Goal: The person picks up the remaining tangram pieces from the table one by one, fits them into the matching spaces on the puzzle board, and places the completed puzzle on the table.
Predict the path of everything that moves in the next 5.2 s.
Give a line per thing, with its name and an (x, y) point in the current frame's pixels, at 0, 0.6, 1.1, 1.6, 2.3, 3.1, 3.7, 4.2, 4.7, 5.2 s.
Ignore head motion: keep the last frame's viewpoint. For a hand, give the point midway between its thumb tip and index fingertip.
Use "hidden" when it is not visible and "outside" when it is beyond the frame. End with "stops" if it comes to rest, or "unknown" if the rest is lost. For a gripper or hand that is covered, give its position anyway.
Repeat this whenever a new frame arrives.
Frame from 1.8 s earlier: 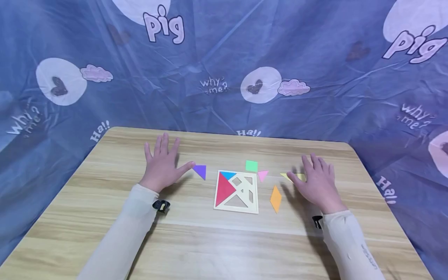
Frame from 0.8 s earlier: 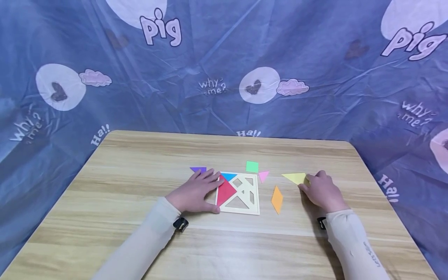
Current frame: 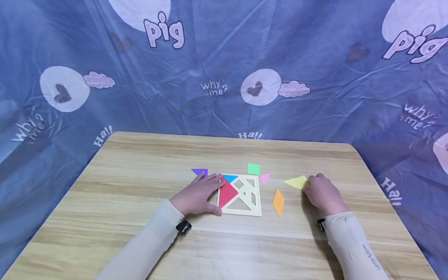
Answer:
large yellow triangle tangram piece: (298, 182) (298, 182) (299, 183) (298, 179) (292, 176) (277, 182) (268, 186) (259, 192) (249, 191) (245, 198)
right hand: (313, 191) (314, 192) (312, 194) (314, 187) (306, 177) (289, 181) (279, 186) (272, 192) (261, 191) (256, 196)

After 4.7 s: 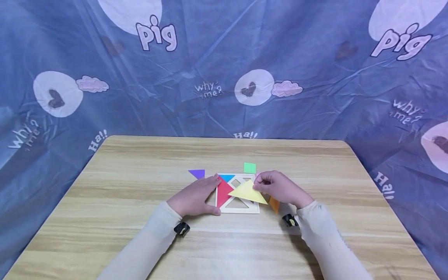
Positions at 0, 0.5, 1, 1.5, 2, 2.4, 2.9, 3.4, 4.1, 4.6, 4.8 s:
large yellow triangle tangram piece: (248, 192) (244, 199) (239, 202) stops
right hand: (260, 191) (254, 196) (249, 200) (247, 201) (246, 203) (246, 204) (247, 204) (265, 189) (282, 199) (279, 201) (278, 200)

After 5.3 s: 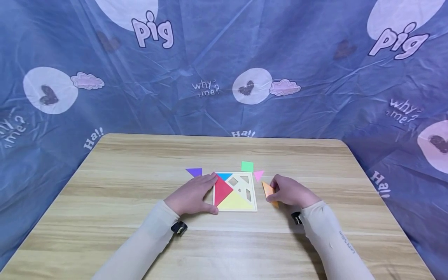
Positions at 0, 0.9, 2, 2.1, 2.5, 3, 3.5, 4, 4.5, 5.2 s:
orange parallelogram tangram piece: (270, 194) (270, 189) (269, 189) (268, 189) (267, 188) (261, 186) (254, 184) (250, 190) (249, 193) (249, 194)
right hand: (276, 196) (276, 188) (274, 189) (274, 189) (272, 188) (270, 183) (263, 183) (258, 188) (257, 191) (255, 192)

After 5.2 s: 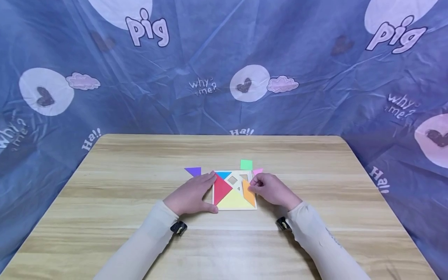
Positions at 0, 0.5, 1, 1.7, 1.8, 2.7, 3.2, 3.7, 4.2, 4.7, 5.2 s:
right hand: (255, 190) (258, 194) (257, 195) (256, 195) (254, 195) (261, 187) (267, 181) (268, 178) (264, 174) (256, 165) (251, 164)

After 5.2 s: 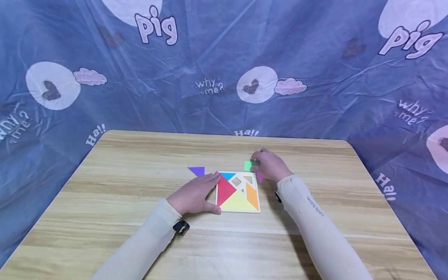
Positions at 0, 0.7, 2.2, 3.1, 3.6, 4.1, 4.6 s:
green square tangram piece: (250, 166) (251, 167) (257, 163) (261, 164) (259, 162) (256, 166) (252, 168)
right hand: (256, 166) (257, 169) (267, 163) (272, 165) (271, 166) (267, 170) (264, 170)

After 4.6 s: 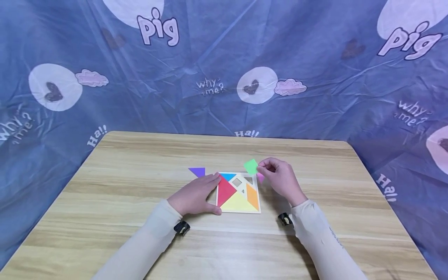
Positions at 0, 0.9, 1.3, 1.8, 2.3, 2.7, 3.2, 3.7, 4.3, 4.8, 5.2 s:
green square tangram piece: (251, 167) (249, 170) (246, 173) (240, 177) (237, 179) stops
right hand: (263, 169) (260, 170) (257, 173) (250, 176) (247, 178) (245, 180) (246, 183) (245, 184) (244, 189) (245, 191) (248, 185)

